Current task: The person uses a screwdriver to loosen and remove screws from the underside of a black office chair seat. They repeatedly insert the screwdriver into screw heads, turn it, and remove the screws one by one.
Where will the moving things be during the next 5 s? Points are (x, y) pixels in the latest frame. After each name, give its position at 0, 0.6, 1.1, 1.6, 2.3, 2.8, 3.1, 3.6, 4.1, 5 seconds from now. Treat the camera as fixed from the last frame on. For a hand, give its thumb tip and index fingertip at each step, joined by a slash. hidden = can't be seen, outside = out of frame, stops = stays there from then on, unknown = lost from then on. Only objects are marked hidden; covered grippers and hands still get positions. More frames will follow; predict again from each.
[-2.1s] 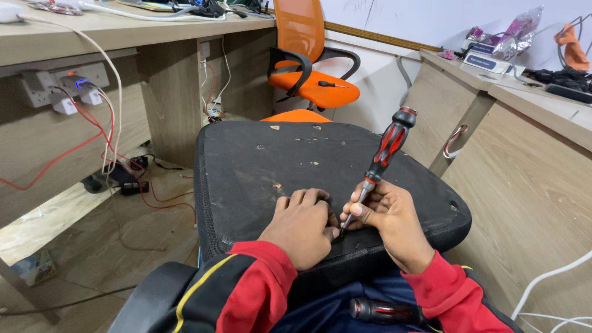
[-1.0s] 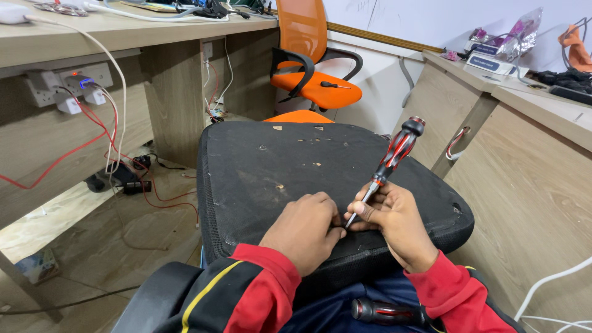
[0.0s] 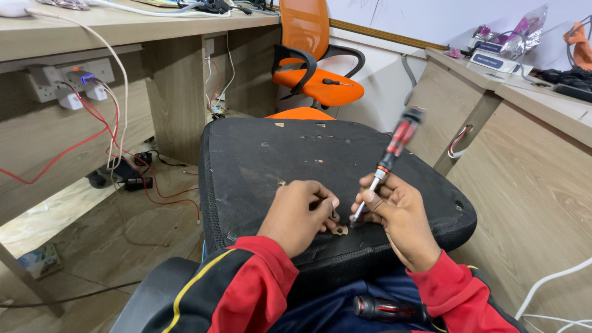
red and black screwdriver: (388, 164) (346, 180) (364, 163) (386, 176) (382, 174) (394, 171) (388, 185) (412, 172) (386, 180) (378, 176)
small metal nut: (334, 216) hidden hidden (342, 223) stops
left hand: (334, 202)/(336, 208) (304, 182)/(300, 171) (328, 201)/(327, 195) (341, 233)/(345, 219) (347, 228)/(344, 227) (343, 227)/(336, 157) (337, 228)/(330, 153) (342, 230)/(335, 162) (340, 232)/(333, 170) (344, 228)/(340, 183)
right hand: (365, 192)/(361, 182) (388, 180)/(372, 177) (355, 171)/(346, 163) (397, 163)/(378, 173) (394, 163)/(376, 171) (392, 164)/(384, 173) (377, 185)/(374, 191) (389, 174)/(387, 177) (372, 183)/(368, 184) (372, 201)/(367, 164)

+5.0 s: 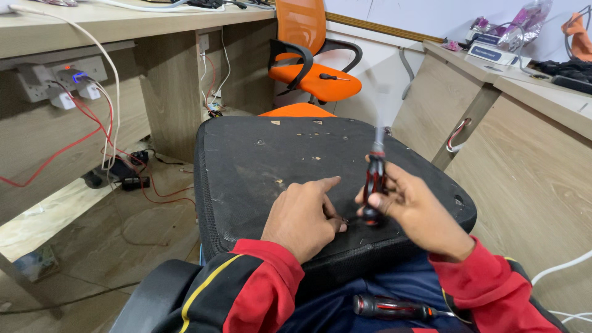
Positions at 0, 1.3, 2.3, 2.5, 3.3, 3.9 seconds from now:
red and black screwdriver: (376, 172) (385, 151) (385, 162) (386, 161) (393, 163) (394, 163)
left hand: (342, 225)/(338, 179) (338, 224)/(344, 213) (341, 226)/(330, 225) stops
right hand: (370, 197)/(365, 160) (393, 137)/(394, 117) (355, 198)/(358, 192) (356, 194)/(360, 189) (359, 198)/(362, 194) (368, 196)/(358, 182)

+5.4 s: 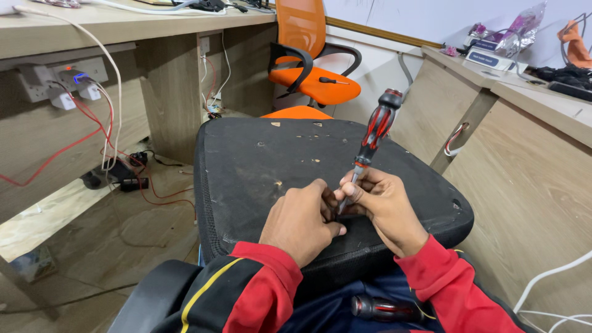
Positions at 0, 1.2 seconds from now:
red and black screwdriver: (367, 151) (371, 185)
left hand: (341, 231)/(328, 208) (342, 229)/(334, 179)
right hand: (346, 186)/(343, 184) (343, 206)/(340, 194)

